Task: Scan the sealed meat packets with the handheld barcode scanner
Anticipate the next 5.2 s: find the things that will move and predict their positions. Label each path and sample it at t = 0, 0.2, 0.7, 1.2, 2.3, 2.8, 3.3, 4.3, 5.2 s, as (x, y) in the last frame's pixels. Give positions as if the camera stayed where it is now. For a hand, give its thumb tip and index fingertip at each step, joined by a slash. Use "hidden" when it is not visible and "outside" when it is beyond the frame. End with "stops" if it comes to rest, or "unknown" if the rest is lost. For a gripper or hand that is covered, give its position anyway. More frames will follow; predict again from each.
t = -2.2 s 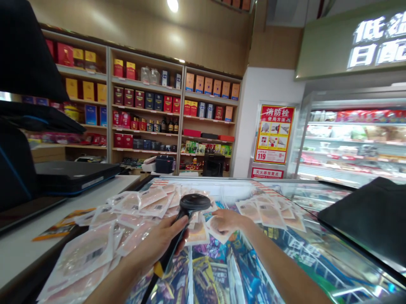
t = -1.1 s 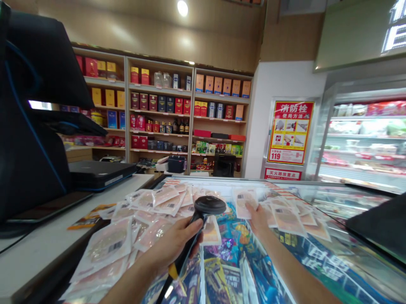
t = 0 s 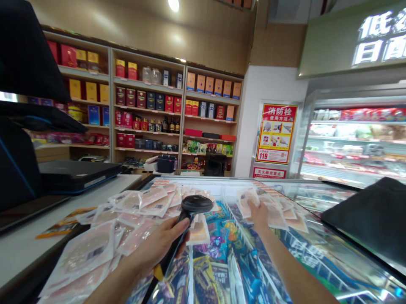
black handheld barcode scanner: (188, 220) (189, 221) (196, 226) (191, 223) (174, 225) (183, 225) (184, 222) (166, 218) (162, 227)
sealed pink meat packet: (249, 203) (264, 205) (271, 213) (273, 216) (272, 217) (272, 217) (272, 217) hidden hidden
sealed pink meat packet: (199, 231) (199, 231) (199, 231) (199, 231) (216, 222) (224, 218) (241, 216) (269, 214) (271, 216)
left hand: (191, 218)/(188, 232) (192, 220)/(190, 234) (200, 225)/(197, 242) (198, 222)/(194, 239) (178, 222)/(180, 237) (187, 224)/(187, 241) (187, 221)/(188, 239) (172, 218)/(171, 230) (167, 227)/(164, 241)
right hand: (249, 200)/(251, 202) (264, 205)/(269, 207) (270, 213)/(279, 213) (272, 215)/(276, 206) (224, 225)/(224, 222) (229, 216)/(232, 219) unknown

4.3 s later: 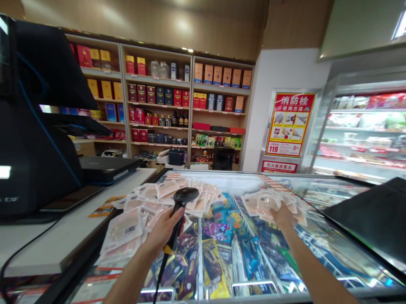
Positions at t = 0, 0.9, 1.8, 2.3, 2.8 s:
black handheld barcode scanner: (180, 208) (177, 214) (188, 214) (201, 214) (205, 210)
sealed pink meat packet: (199, 203) (198, 208) (228, 200) (236, 198) (235, 200)
left hand: (185, 208)/(184, 217) (181, 214)/(179, 224) (192, 214)/(191, 227) (203, 214)/(203, 229) (208, 211)/(208, 226)
right hand: (272, 208)/(280, 202) (204, 203)/(206, 207) (234, 199)/(233, 197) (241, 200)/(238, 198) (240, 200)/(238, 199)

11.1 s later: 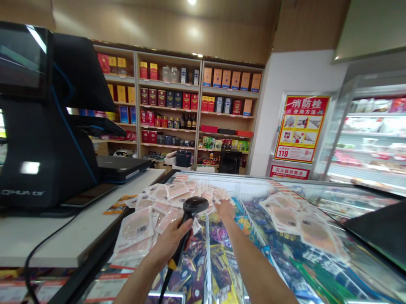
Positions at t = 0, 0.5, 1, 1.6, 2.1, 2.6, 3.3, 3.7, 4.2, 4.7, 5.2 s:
black handheld barcode scanner: (188, 218) (190, 218) (199, 220) (216, 219) (235, 220) (235, 222) (180, 219) (199, 221) (217, 224) (220, 217) (219, 217)
sealed pink meat packet: (220, 197) (221, 212) (233, 206) (246, 199) (284, 210) (293, 218) (290, 219) (290, 219) (290, 219) hidden hidden
sealed pink meat packet: hidden hidden hidden hidden hidden hidden hidden (233, 202) (247, 203) (267, 206) (287, 209)
left hand: (192, 219)/(190, 230) (194, 219)/(193, 230) (203, 222)/(202, 236) (220, 221)/(218, 235) (241, 222)/(238, 234) (239, 225)/(237, 236) (185, 219)/(185, 232) (203, 222)/(202, 237) (222, 226)/(218, 241) (226, 219)/(223, 232) (224, 219)/(222, 231)
right hand: (218, 203)/(221, 203) (229, 208)/(231, 213) unknown

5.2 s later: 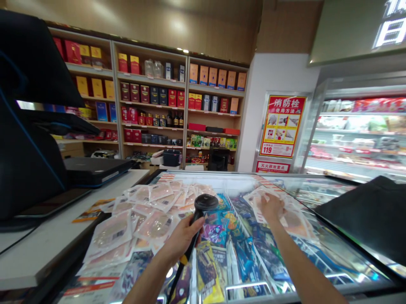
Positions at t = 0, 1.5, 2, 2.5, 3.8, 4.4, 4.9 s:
black handheld barcode scanner: (199, 215) (184, 214) (192, 213) (193, 204) (164, 216) (184, 212) (187, 212)
sealed pink meat packet: hidden hidden hidden (262, 196) (275, 207) stops
sealed pink meat packet: hidden hidden hidden hidden (201, 209) (221, 204) (224, 203)
left hand: (204, 217)/(202, 229) (188, 216)/(188, 228) (196, 213)/(195, 226) (198, 205)/(197, 216) (168, 216)/(167, 228) (187, 213)/(186, 227) (190, 212)/(190, 226)

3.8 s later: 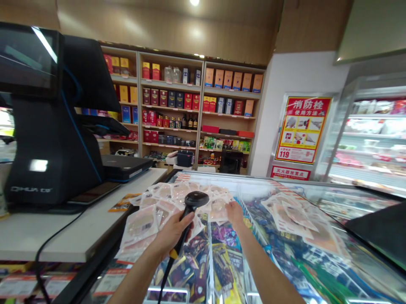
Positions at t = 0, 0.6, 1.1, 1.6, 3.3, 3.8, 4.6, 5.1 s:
black handheld barcode scanner: (190, 212) (208, 210) (211, 210) (219, 208) (205, 212) (219, 212) (230, 216) (229, 215)
sealed pink meat packet: (219, 209) (240, 206) (242, 205) (279, 203) (298, 214) stops
sealed pink meat packet: (228, 211) (228, 211) (228, 211) (228, 211) (233, 205) (242, 201) (256, 194) (253, 193)
left hand: (194, 212)/(193, 224) (212, 212)/(211, 225) (215, 211)/(214, 224) (224, 209)/(223, 221) (209, 212)/(208, 223) (224, 212)/(222, 223) (234, 217)/(232, 231) (230, 215)/(231, 229)
right hand: (227, 205)/(226, 207) (250, 204)/(249, 206) (252, 203)/(251, 204) (291, 202)/(290, 202) (241, 206)/(239, 207) unknown

